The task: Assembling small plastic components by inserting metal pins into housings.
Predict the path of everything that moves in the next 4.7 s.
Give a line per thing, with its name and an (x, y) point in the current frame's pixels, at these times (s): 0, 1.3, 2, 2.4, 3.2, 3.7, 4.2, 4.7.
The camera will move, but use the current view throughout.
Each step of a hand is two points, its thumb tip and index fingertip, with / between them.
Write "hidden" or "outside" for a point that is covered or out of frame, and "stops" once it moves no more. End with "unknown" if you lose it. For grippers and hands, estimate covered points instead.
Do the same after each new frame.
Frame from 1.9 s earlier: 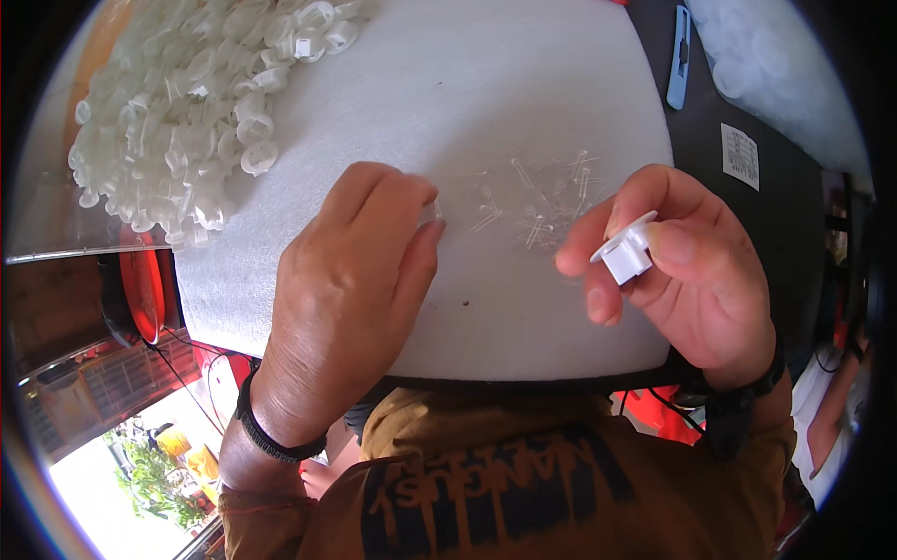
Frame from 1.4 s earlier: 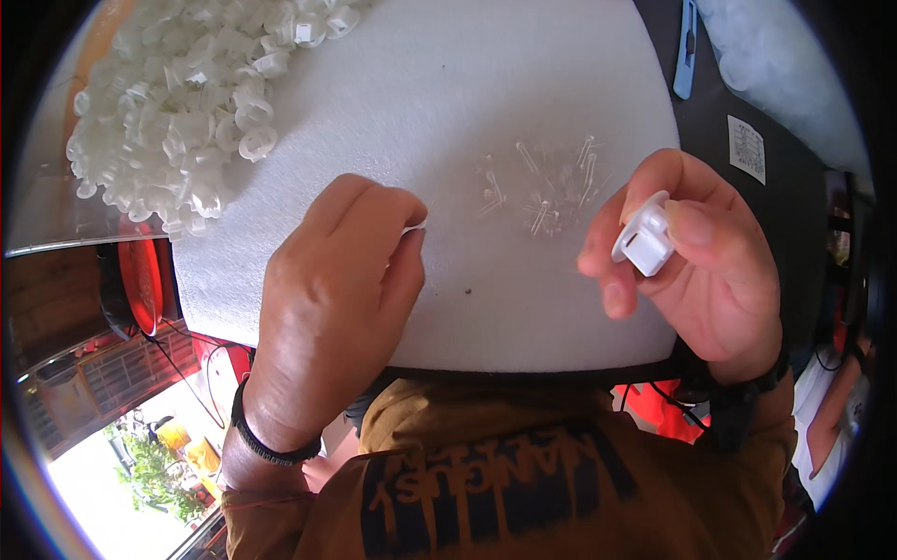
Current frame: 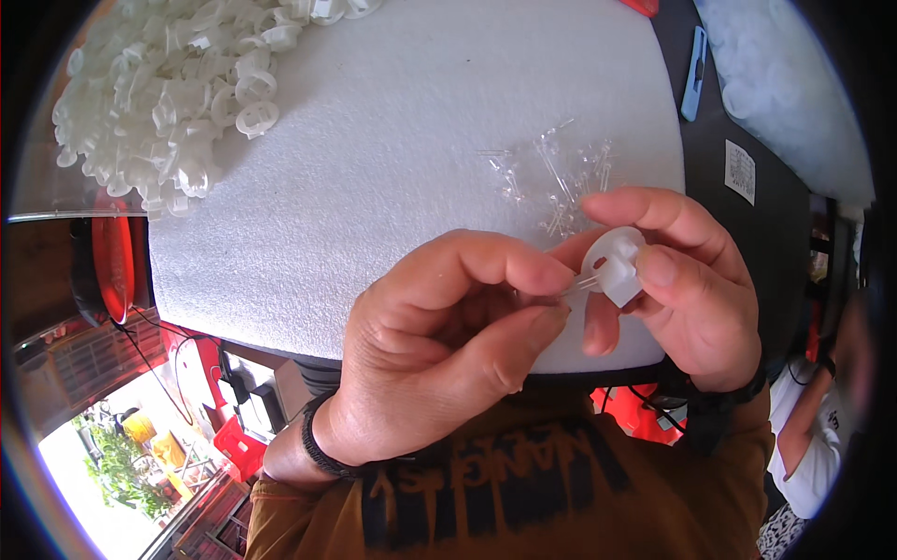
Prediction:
clear LED with metal pins: (583, 284) (581, 286) (581, 286) (584, 290) (584, 289) (597, 300) (581, 283) (580, 280)
left hand: (525, 321)/(547, 278) (543, 292)/(562, 266) (545, 295)/(557, 272) (548, 303)/(555, 280) (540, 312)/(547, 287) (549, 319)/(557, 297) (539, 310)/(546, 283) (548, 311)/(551, 286)
right hand: (654, 248)/(581, 192) (666, 270)/(620, 210) (659, 314)/(642, 237) (666, 300)/(644, 247) (652, 306)/(648, 250) (630, 315)/(648, 265) (654, 286)/(637, 239) unknown

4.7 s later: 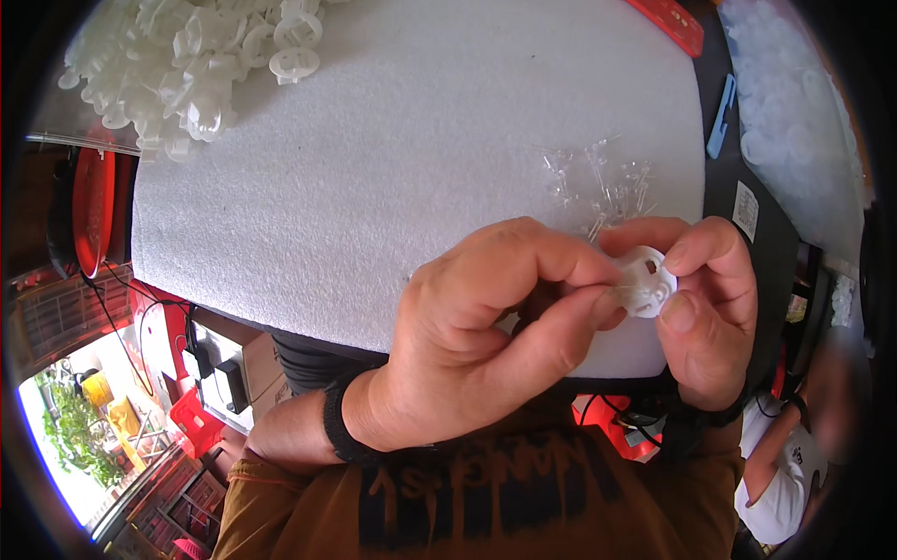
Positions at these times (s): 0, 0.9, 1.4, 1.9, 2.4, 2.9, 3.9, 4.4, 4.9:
white round plastic housing: (650, 276) (656, 281) (639, 291) (626, 292) (580, 304) hidden hidden hidden hidden
clear LED with metal pins: (626, 287) (628, 299) (606, 304) (604, 307) hidden hidden hidden hidden (535, 348)
handful of white plastic housings: hidden hidden hidden hidden hidden hidden (385, 4) (387, 80) (387, 80)
white round plastic housing: hidden hidden hidden hidden hidden hidden hidden (459, 92) (653, 121)
left hand: (591, 313)/(599, 289) (581, 320)/(594, 295) (594, 324)/(600, 299) (583, 317)/(592, 303) (529, 313)/(549, 296) (522, 326)/(532, 297) (548, 381)/(564, 355) (541, 384)/(561, 360) (530, 356)/(547, 339)

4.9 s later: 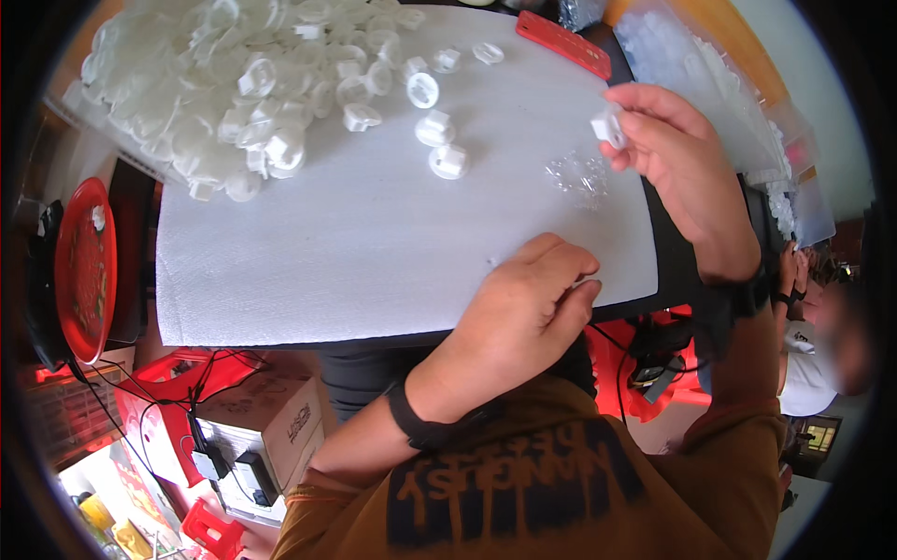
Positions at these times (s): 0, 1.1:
white round plastic housing: (608, 127) (675, 249)
left hand: (583, 287)/(590, 270) (555, 218)/(553, 207)
right hand: (632, 114)/(608, 100) (695, 260)/(674, 228)

